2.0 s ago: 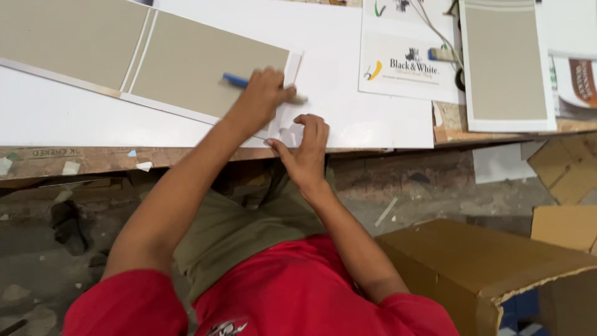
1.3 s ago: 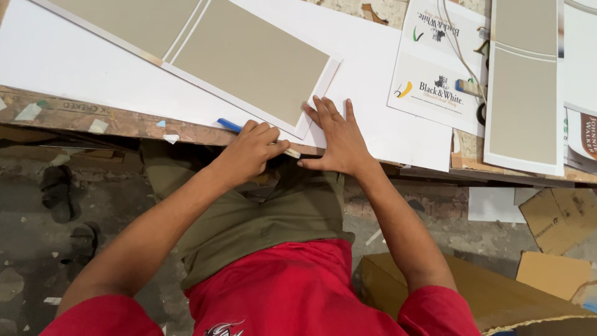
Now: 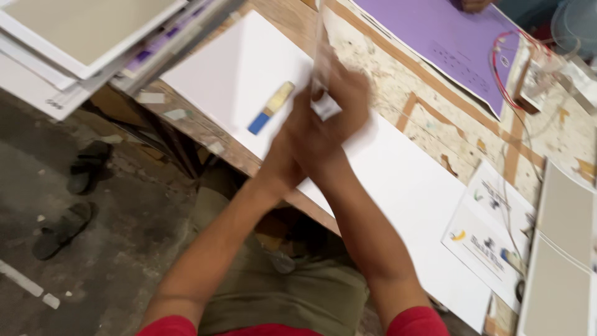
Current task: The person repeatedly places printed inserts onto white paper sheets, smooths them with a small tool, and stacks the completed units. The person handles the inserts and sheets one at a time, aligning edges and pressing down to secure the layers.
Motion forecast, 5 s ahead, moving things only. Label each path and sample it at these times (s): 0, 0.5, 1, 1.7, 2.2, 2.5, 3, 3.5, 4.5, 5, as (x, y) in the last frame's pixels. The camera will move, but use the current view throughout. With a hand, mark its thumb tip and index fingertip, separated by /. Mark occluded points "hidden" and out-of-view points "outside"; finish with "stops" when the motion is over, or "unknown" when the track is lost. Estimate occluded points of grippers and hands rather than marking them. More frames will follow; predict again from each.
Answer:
blue-handled metal smoothing tool: (271, 107) (271, 107) (271, 107) (271, 107) (271, 107) (271, 107) (271, 107) (284, 119) (228, 106) (230, 107)
grey two-panel board with printed cover: (322, 51) outside outside (122, 50) stops
grey two-panel board with printed cover: hidden hidden hidden hidden hidden (505, 161) (488, 155) (441, 92) (351, 160) (353, 141)
left hand: (326, 148)/(314, 96) (74, 26)/(70, 20) (45, 40)/(4, 32) (292, 142)/(288, 110) (298, 140)/(292, 110) (297, 142)/(290, 113) (304, 144)/(297, 114) (290, 135)/(300, 121) (243, 110)/(229, 106) (236, 115)/(230, 105)
right hand: (301, 79)/(313, 76) (220, 171)/(214, 140) (244, 162)/(249, 138) (341, 200)/(341, 188) (390, 240)/(381, 221) (410, 225)/(399, 206) (453, 132)/(461, 132) (470, 141)/(492, 142) (364, 182)/(361, 151) (344, 165)/(354, 141)

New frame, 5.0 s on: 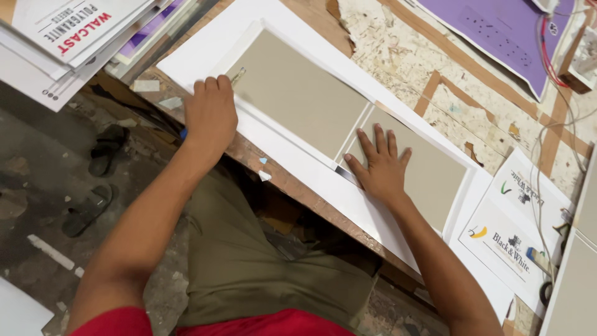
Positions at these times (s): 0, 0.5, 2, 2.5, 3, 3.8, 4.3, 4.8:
blue-handled metal smoothing tool: (224, 88) (309, 145) hidden hidden hidden (476, 194) (437, 249) (362, 193)
grey two-panel board with printed cover: (354, 135) (358, 139) (378, 164) (399, 176) (375, 158) (401, 152) (412, 160) (393, 152)
left hand: (225, 99)/(219, 87) (305, 143)/(302, 134) (332, 83)/(331, 77) (384, 144)/(386, 135) (427, 146)/(423, 141) (486, 206)/(494, 204) (443, 268)/(461, 269) (368, 199)/(374, 180)
right hand: (346, 158)/(361, 131) (352, 156)/(364, 132) (384, 151)/(409, 141) (422, 193)/(440, 190) (410, 230)/(432, 203) (442, 275)/(459, 269) (439, 282)/(476, 261) (426, 302)/(473, 253)

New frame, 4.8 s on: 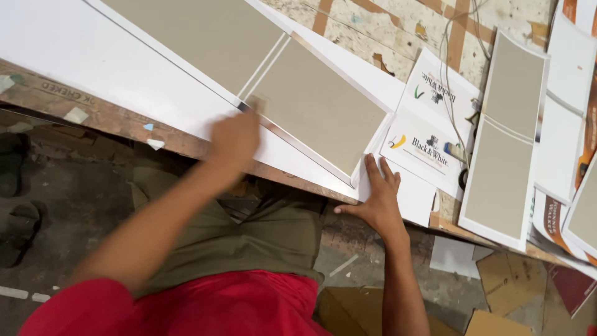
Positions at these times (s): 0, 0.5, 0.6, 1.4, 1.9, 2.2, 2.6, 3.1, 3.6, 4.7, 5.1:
blue-handled metal smoothing tool: (244, 121) (187, 98) (171, 92) (70, 51) stops
grey two-panel board with printed cover: (264, 68) (263, 79) (267, 90) (289, 112) (294, 110) (295, 111) (302, 115) (299, 112) (300, 115) (307, 121) (319, 127)
left hand: (253, 126)/(255, 105) (304, 182)/(306, 164) (212, 109)/(200, 89) (145, 47)/(128, 40) (141, 50)/(106, 33) (142, 53)/(105, 33) (146, 56)/(116, 39) (144, 52)/(101, 26) (144, 57)/(108, 30) (151, 53)/(96, 23) (162, 61)/(163, 39)
right hand: (334, 214)/(371, 155) (352, 214)/(364, 165) (345, 169)/(356, 134) (242, 25)/(239, 9) outside outside outside outside outside outside (211, 18)/(191, 7)

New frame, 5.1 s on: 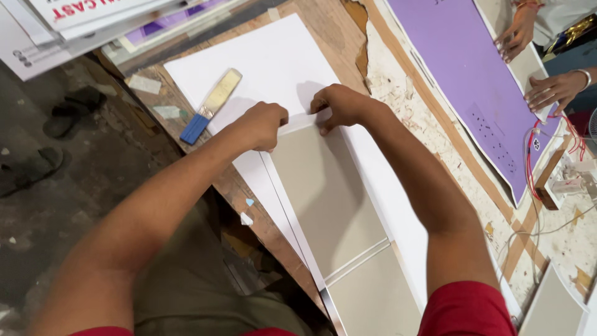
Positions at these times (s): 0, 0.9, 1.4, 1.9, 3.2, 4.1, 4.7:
blue-handled metal smoothing tool: (211, 105) (211, 105) (211, 105) (195, 68) (286, 113) (293, 117) (217, 129)
grey two-panel board with printed cover: (357, 263) (358, 282) (354, 290) (367, 265) (366, 265) (360, 266) (356, 267)
left hand: (268, 145)/(279, 127) (274, 194)/(279, 169) (267, 200)/(269, 192) (203, 79)/(190, 53) (296, 132)/(312, 127) (297, 132)/(316, 136) (229, 140)/(251, 129)
right hand: (326, 133)/(315, 115) (345, 150)/(345, 137) (319, 149)/(347, 139) (309, 152)/(335, 141) (318, 164)/(327, 149) (323, 160)/(340, 146) (322, 157)/(338, 151)

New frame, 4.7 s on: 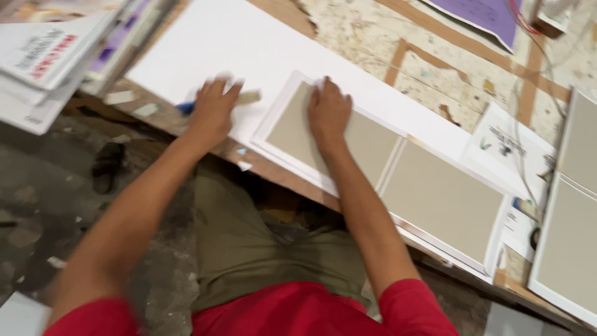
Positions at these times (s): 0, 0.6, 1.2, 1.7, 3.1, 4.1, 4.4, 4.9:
blue-handled metal smoothing tool: (219, 103) (235, 68) stops
grey two-panel board with printed cover: (389, 170) (388, 163) outside outside outside hidden hidden hidden
left hand: (231, 104)/(244, 86) (288, 111)/(274, 101) outside outside (353, 42)/(351, 37) (348, 52)/(347, 43) stops
right hand: (317, 86)/(329, 74) (310, 73)/(318, 76) (281, 120)/(282, 114) (281, 128)/(286, 112) (366, 71)/(368, 70) (359, 72)/(382, 61) (364, 68)/(397, 56) (359, 71)/(396, 60)

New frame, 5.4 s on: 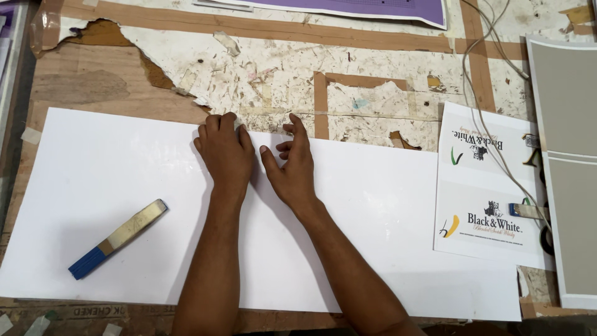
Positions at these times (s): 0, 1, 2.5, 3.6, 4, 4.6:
grey two-panel board with printed cover: hidden hidden hidden (344, 135) (347, 182) (339, 224)
left hand: (244, 128)/(236, 119) (253, 132)/(252, 127) (245, 133)/(248, 127) (236, 125)/(236, 118) (206, 130)/(200, 121) (199, 197)/(192, 191)
right hand: (262, 152)/(295, 116) (245, 167)/(265, 124) (232, 181)/(262, 124) (289, 141)/(301, 120) (333, 136)/(361, 119) (319, 176)/(352, 155)

